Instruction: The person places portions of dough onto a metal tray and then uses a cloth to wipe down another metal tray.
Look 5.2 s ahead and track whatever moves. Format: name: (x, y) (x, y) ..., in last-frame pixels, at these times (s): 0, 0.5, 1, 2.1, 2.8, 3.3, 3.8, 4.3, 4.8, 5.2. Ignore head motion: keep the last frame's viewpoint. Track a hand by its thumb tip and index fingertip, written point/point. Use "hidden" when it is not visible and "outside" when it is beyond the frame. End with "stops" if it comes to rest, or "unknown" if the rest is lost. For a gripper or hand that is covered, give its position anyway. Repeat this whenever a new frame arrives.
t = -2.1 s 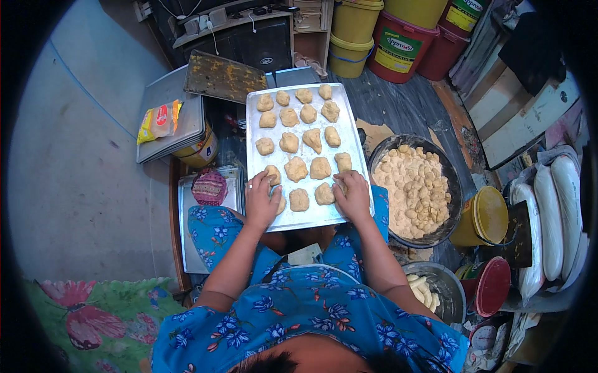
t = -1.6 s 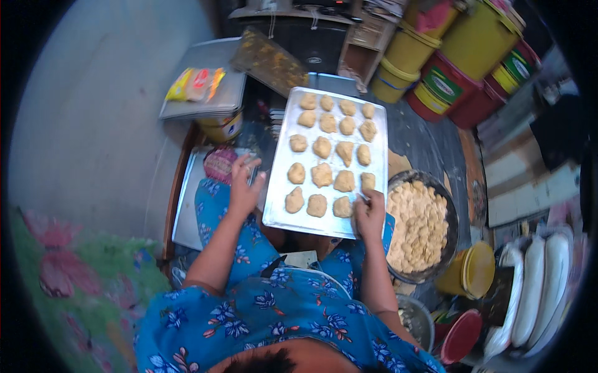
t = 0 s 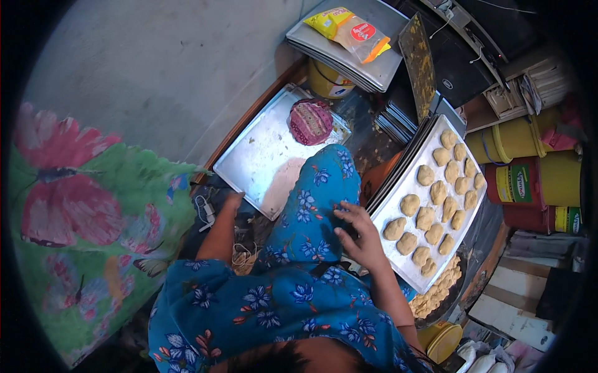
empty metal baking tray: (273, 152) (276, 146) (276, 146) (276, 146) (272, 147) (256, 134) (301, 157) (305, 162) (287, 127) (246, 131)
dark maroon rag: hidden hidden hidden (320, 138) (289, 155) (288, 148) (359, 163) (402, 192) (427, 193) (318, 106)
round pink striped cloth: (310, 121) (305, 124) (356, 122) (369, 131) stops
left hand: (245, 190)/(243, 193) (288, 125)/(274, 120) (360, 116)/(358, 117) (322, 185)/(322, 159) (251, 179)/(253, 186) (233, 150)/(234, 147) (252, 232)/(280, 206) (221, 240)/(170, 200) (231, 193)/(242, 164) (143, 207)/(177, 172)
right hand: (338, 230)/(338, 211) (338, 230)/(337, 212) (353, 217)/(355, 199) (314, 150)/(319, 128) (289, 151)/(283, 142) (288, 142)/(289, 130) (371, 149)/(343, 142) (382, 202)/(366, 182) (407, 193)/(402, 189) (309, 136)/(313, 101)

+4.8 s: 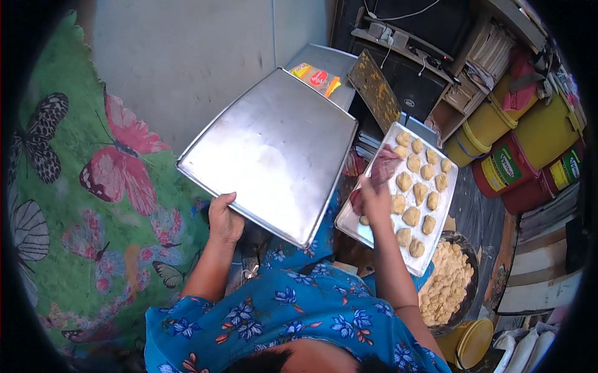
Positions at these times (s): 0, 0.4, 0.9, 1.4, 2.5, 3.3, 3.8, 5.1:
empty metal baking tray: (271, 154) (241, 153) (238, 163) (231, 170) (236, 173) (298, 146) (382, 183) (401, 201)
dark maroon rag: (378, 173) (281, 128) (309, 63) (321, 60) (279, 179) (397, 91) (477, 167) (460, 172)
left hand: (232, 188)/(240, 173) (173, 188)/(197, 172) (173, 194)/(185, 178) (161, 222)/(164, 196) (174, 170)/(176, 154) (222, 202)/(237, 169) (358, 259)/(380, 258) (353, 195)/(348, 191)
right hand: (359, 175)/(359, 177) (280, 149)/(278, 125) (293, 68)/(302, 50) (311, 61)/(331, 58) (273, 203)/(280, 175) (385, 72)/(365, 75) (461, 158)/(454, 155) (456, 183)/(465, 173)

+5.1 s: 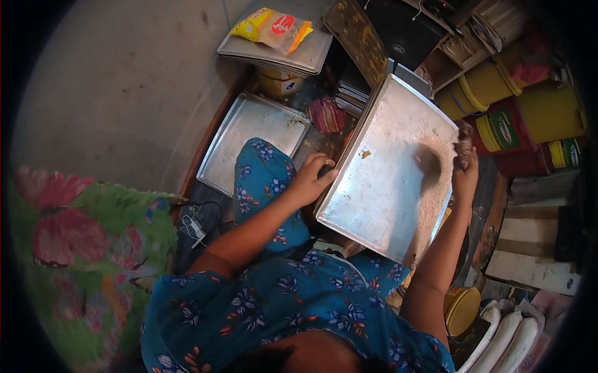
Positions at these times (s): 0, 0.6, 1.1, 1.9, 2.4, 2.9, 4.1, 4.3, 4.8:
dark maroon rag: (463, 143) (413, 161) (413, 144) (410, 146) (407, 137) (408, 127) (421, 127) (421, 127) (420, 132)
round pink striped cloth: (327, 116) (327, 116) (336, 117) (302, 121) (296, 126) (273, 136) (259, 162) stops
left hand: (335, 171)/(328, 164) (312, 140)/(309, 135) (329, 123)/(328, 118) (303, 105)/(301, 95) (281, 113)/(278, 111) (255, 117)/(254, 122) (234, 210)/(233, 211) (242, 207)/(241, 209) (262, 181)/(258, 166)
right hand: (458, 156)/(469, 145) (410, 173)/(417, 154) (400, 159)/(422, 136) (395, 164)/(416, 135) (393, 151)/(413, 128) (395, 134)/(415, 115) (412, 138)/(420, 125) (413, 138)/(420, 128) (412, 143)/(418, 138)

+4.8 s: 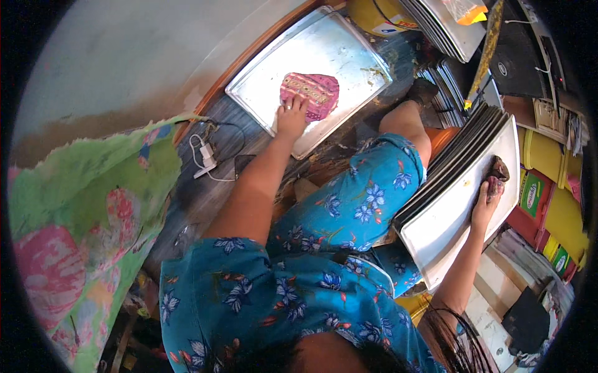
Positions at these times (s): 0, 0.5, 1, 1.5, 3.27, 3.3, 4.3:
dark maroon rag: (496, 176) (492, 177) (487, 179) (485, 174) (461, 212) (460, 212) (483, 241)
round pink striped cloth: (309, 96) (285, 84) (282, 94) (282, 88) hidden hidden (294, 97)
left hand: (305, 118)/(307, 99) (300, 108)/(290, 94) (296, 122)/(285, 114) (298, 96)/(291, 91) (452, 210)/(459, 189) (452, 211)/(460, 190) (402, 198)/(403, 169)
right hand: (485, 180)/(490, 176) (480, 181)/(500, 176) (474, 181)/(495, 174) (472, 175)/(494, 170) (442, 212)/(469, 201) (442, 212)/(469, 201) (466, 247)/(478, 238)

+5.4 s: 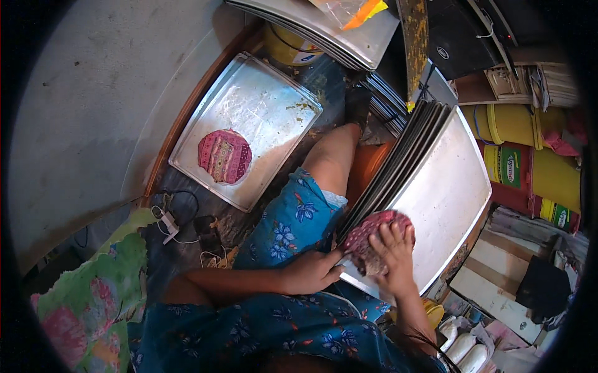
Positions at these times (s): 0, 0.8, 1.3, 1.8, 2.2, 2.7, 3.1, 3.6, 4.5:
empty metal baking tray: (432, 205) (424, 212) (426, 209) stops
dark maroon rag: (376, 239) (513, 194) (396, 224) (476, 159) (326, 261) (466, 146) (363, 127) (459, 157) (401, 258)
left hand: (340, 269)/(343, 246) (344, 268)/(351, 238) (341, 258)/(346, 229) (324, 247)/(328, 221) (319, 238)/(323, 212) (323, 245)/(327, 216) (321, 243)/(324, 213) (328, 242)/(334, 212) (331, 241)/(342, 215)
right hand: (369, 268)/(371, 235) (514, 190)/(516, 185) (384, 252)/(407, 224) (477, 169)/(484, 161) (353, 295)/(356, 278) (473, 168)/(481, 158) (380, 169)/(387, 145) (471, 166)/(472, 163) (405, 285)/(414, 262)

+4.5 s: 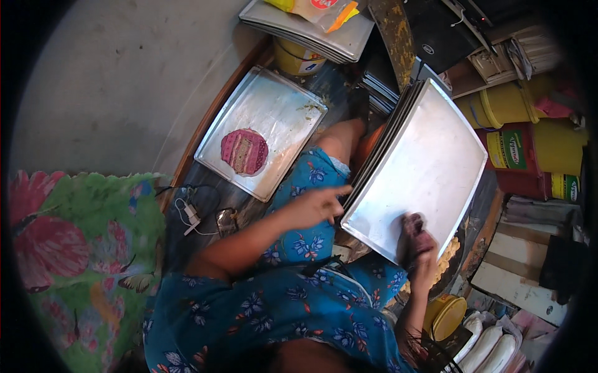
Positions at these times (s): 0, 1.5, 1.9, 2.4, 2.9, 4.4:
dark maroon rag: (413, 236) (292, 118) stops
round pink striped cloth: (244, 151) (371, 210) (359, 153) (336, 188) (468, 140) (332, 198)
left hand: (339, 208)/(349, 186) (342, 201)/(342, 186) (332, 198)/(332, 188) (333, 196)/(333, 184) (345, 199)/(347, 183) (340, 178)/(342, 166)
right hand: (416, 250)/(423, 228) (379, 245)/(397, 213) (380, 157)/(379, 132) (352, 213)/(351, 190) (466, 129)/(477, 134) (336, 234)/(354, 200)

